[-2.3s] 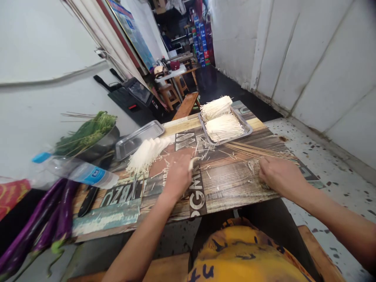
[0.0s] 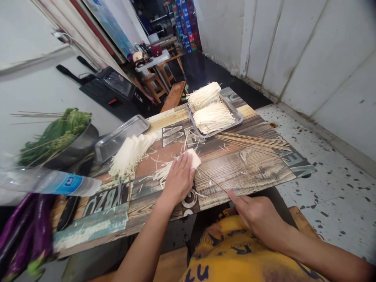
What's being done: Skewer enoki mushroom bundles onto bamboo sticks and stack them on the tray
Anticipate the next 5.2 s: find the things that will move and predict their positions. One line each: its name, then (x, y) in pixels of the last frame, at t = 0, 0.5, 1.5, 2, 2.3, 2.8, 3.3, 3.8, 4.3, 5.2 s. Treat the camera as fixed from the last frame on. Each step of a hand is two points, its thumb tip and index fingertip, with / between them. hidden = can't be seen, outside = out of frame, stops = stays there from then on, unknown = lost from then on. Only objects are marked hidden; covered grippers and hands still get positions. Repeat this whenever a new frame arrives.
enoki mushroom bundle: (189, 159) (189, 158) (179, 164) (184, 162) (180, 163) (180, 163) (181, 162) (181, 161) (182, 161) (185, 159)
bamboo skewer: (214, 181) (211, 180) (208, 179) (213, 184) (211, 183) (210, 181) (212, 181) (209, 180) (207, 177) (207, 177)
left hand: (193, 169)/(192, 155) (193, 170)/(192, 155) (197, 181)/(196, 166) (193, 179)/(192, 162) (195, 179)/(196, 165) (195, 179)/(196, 165) (193, 177)/(193, 162) (192, 176)/(194, 162) (192, 174)/(191, 160) (190, 169)/(191, 158)
right hand: (244, 206)/(229, 192) (236, 205)/(224, 192) (229, 202)/(217, 189) (234, 206)/(225, 196) (241, 208)/(226, 196) (236, 207)/(222, 194) (239, 206)/(225, 192) (239, 215)/(222, 194) (232, 203)/(218, 188) (231, 202)/(217, 189)

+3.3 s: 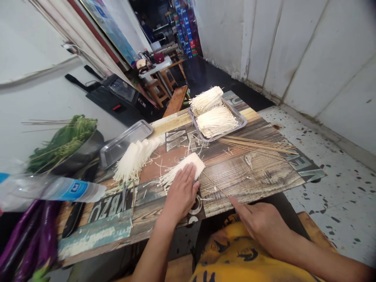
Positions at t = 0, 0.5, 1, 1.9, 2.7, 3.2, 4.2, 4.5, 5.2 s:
enoki mushroom bundle: (184, 167) (185, 166) (186, 166) (188, 164) (190, 164) (190, 163) (190, 175) stops
bamboo skewer: (217, 186) (214, 185) (211, 182) (211, 182) (210, 182) (206, 176) (202, 198) (202, 198) (207, 199)
left hand: (197, 182)/(197, 167) (197, 181)/(198, 167) (196, 179)/(195, 165) (194, 174)/(195, 163) (195, 174)/(193, 162) (194, 173)/(193, 161) (191, 212)/(190, 192) (196, 216)/(194, 195) (196, 216)/(194, 195)
right hand: (246, 213)/(231, 198) (246, 222)/(227, 199) (238, 209)/(223, 194) (237, 209)/(222, 194) (232, 204)/(218, 192) (222, 193)/(213, 185) (224, 211)/(209, 201) (227, 213)/(210, 203) (235, 213)/(216, 204)

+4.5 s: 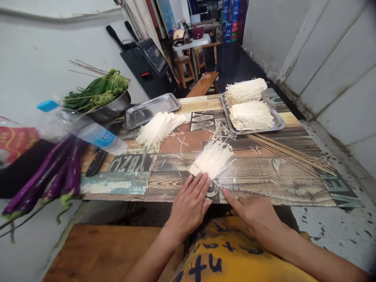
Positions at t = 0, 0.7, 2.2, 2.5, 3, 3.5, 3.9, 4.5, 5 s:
enoki mushroom bundle: (213, 159) (213, 159) (214, 160) (214, 160) (213, 160) (213, 159) (213, 159) (213, 159) (212, 141)
bamboo skewer: (218, 185) (222, 187) (222, 186) (220, 185) (218, 183) (218, 182) (217, 179) (221, 182) (243, 148)
left hand: (209, 199)/(213, 179) (209, 199)/(212, 179) (204, 193)/(204, 173) (204, 193)/(204, 173) (204, 193)/(204, 173) (204, 193)/(204, 172) (204, 193)/(204, 172) (203, 191)/(199, 168) (188, 171)/(173, 148)
right hand: (242, 207)/(226, 192) (249, 210)/(231, 195) (248, 211)/(226, 189) (244, 205)/(225, 188) (240, 200)/(224, 188) (239, 197)/(222, 185) (236, 194)/(220, 184) (238, 188)/(229, 186) (254, 160)/(245, 160)

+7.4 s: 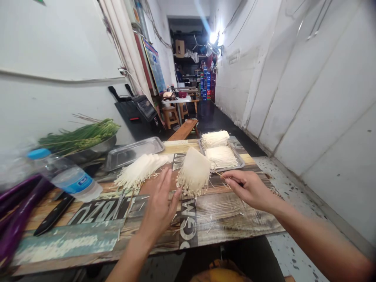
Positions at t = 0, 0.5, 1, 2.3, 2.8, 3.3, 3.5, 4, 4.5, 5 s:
enoki mushroom bundle: (194, 171) (206, 128) (216, 137) stops
bamboo skewer: (217, 174) (218, 130) hidden hidden hidden hidden hidden hidden hidden hidden
enoki mushroom bundle: hidden hidden hidden (136, 171) (139, 172) (114, 170) (147, 171) (200, 197) stops
bamboo skewer: hidden hidden hidden hidden (232, 201) (229, 198) (227, 200) (229, 214) (222, 220) (223, 221)
left hand: (180, 191)/(173, 170) (173, 212)/(169, 193) (174, 214)/(171, 194) (149, 165)/(140, 152) (149, 162)/(147, 158) (115, 161)/(112, 156) (151, 179)/(151, 167) (211, 205)/(205, 184) (204, 204)/(201, 186) (203, 204)/(203, 187)
right hand: (227, 179)/(221, 180) (221, 137)/(218, 138) (228, 144)/(230, 141) (249, 186)/(250, 192) (242, 211)/(242, 214) (241, 212)/(236, 208) (239, 216)/(234, 212) (248, 234)/(238, 225) (244, 248)/(233, 235) (244, 249)/(233, 235)

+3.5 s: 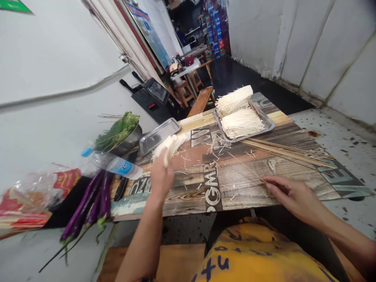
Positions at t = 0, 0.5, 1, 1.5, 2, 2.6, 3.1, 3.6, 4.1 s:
enoki mushroom bundle: (164, 152) (221, 169) (222, 167) (224, 167) (224, 167) (224, 167) (224, 166) (213, 169) (213, 169)
bamboo skewer: (253, 170) (255, 184) (248, 190) (248, 190) (247, 189) (245, 189) (241, 186) (242, 189) (239, 188)
left hand: (169, 159)/(168, 148) (235, 176)/(226, 156) (227, 175)/(222, 158) (226, 175)/(223, 159) (225, 175)/(223, 159) (225, 174)/(222, 160) (225, 173)/(223, 160) (232, 186)/(231, 170) (232, 186)/(231, 170)
right hand: (268, 185)/(262, 182) (280, 203)/(267, 195) (275, 216)/(261, 204) (274, 217)/(261, 203) (272, 215)/(261, 203) (268, 213)/(258, 201) (262, 210)/(252, 198) (262, 213)/(251, 199) (256, 216)/(243, 198)

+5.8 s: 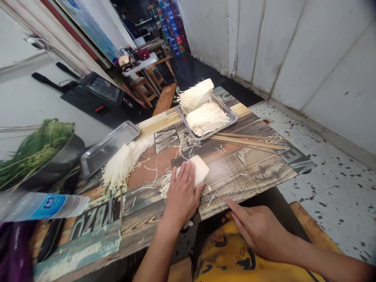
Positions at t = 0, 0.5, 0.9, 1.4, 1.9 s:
enoki mushroom bundle: (195, 170) (194, 169) (172, 167) (188, 173) (188, 171)
bamboo skewer: (217, 190) (213, 185) (197, 179) (201, 195) (200, 193)
left hand: (202, 182)/(195, 165) (201, 182)/(195, 166) (178, 182)/(163, 158) (189, 209)/(181, 188) (197, 214)/(189, 192)
right hand: (238, 216)/(226, 199) (234, 214)/(219, 193) (208, 191)/(199, 192) (221, 203)/(209, 195) (226, 207)/(207, 197)

